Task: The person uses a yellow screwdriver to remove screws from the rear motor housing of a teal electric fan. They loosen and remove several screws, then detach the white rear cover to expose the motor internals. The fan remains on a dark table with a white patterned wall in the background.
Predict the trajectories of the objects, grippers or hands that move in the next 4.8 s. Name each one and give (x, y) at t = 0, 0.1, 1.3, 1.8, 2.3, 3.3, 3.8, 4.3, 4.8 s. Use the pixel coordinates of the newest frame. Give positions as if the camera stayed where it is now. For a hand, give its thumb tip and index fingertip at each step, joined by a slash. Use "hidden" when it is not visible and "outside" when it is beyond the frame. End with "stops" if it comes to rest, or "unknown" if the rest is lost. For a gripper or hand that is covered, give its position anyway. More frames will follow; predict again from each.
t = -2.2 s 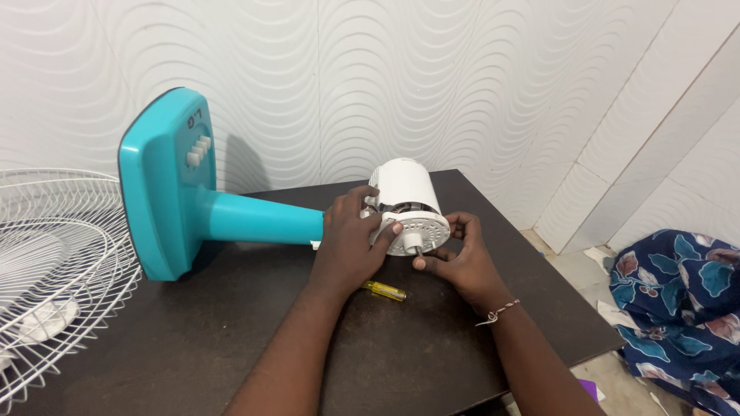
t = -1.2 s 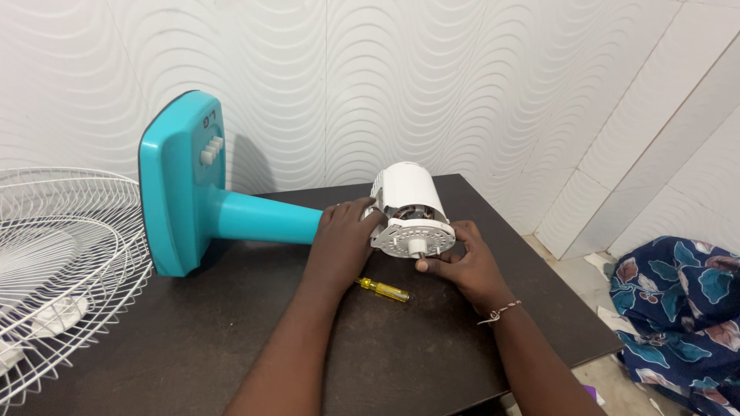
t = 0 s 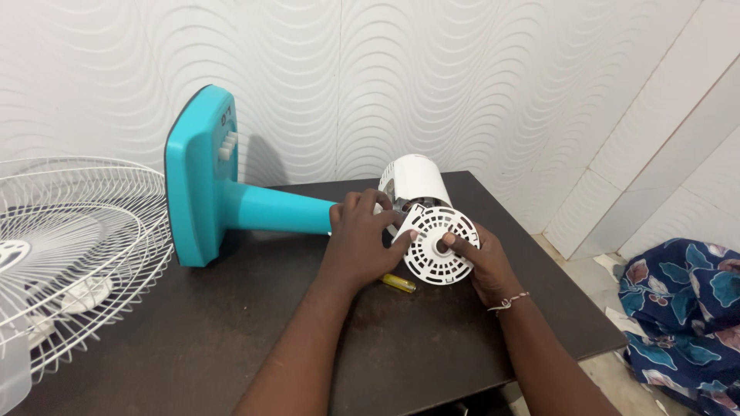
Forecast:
round white slotted motor cover: (441, 245) (441, 245) (102, 229) (37, 255) (64, 259) (79, 275) stops
left hand: (411, 238)/(401, 221) (411, 234)/(398, 229) outside/(23, 267) outside (59, 274)/(1, 250) (308, 240)/(295, 234) (314, 222)/(277, 223) (325, 220)/(301, 216) (327, 220)/(296, 213)
right hand: (447, 234)/(441, 223) (452, 229)/(440, 223) (466, 215)/(440, 238) (465, 216)/(440, 239) (458, 218)/(440, 240) (464, 219)/(457, 238) (407, 244)/(417, 250) (334, 251)/(341, 230) (334, 234)/(347, 216)

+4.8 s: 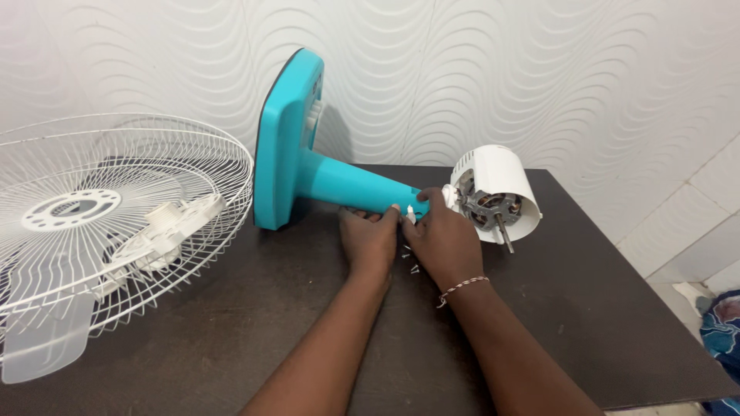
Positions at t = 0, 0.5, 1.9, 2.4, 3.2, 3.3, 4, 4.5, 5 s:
left hand: (398, 206)/(365, 196) (403, 213)/(392, 203) (401, 208)/(387, 228) (405, 199)/(407, 216) (388, 196)/(394, 217) (394, 197)/(401, 216) (395, 200)/(398, 226) (400, 205)/(392, 229) (394, 201)/(387, 227)
right hand: (405, 222)/(420, 205) (411, 213)/(425, 221) (418, 216)/(426, 215) (417, 229)/(417, 228) (424, 225)/(423, 224) (420, 228)/(420, 225) (419, 227)/(420, 224) (423, 223)/(423, 214) (425, 222)/(424, 213)

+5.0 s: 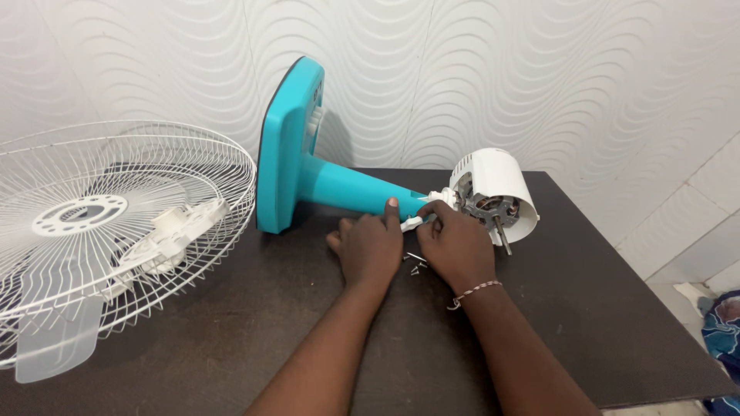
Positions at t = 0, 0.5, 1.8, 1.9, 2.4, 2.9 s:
left hand: (395, 204)/(388, 230) (398, 197)/(407, 219) (399, 203)/(404, 222) (397, 201)/(403, 222) (399, 206)/(391, 226) (400, 200)/(403, 220)
right hand: (426, 224)/(425, 216) (421, 229)/(423, 228) (417, 231)/(419, 228) (415, 229)/(423, 224) (421, 221)/(427, 214) (410, 218)/(423, 233)

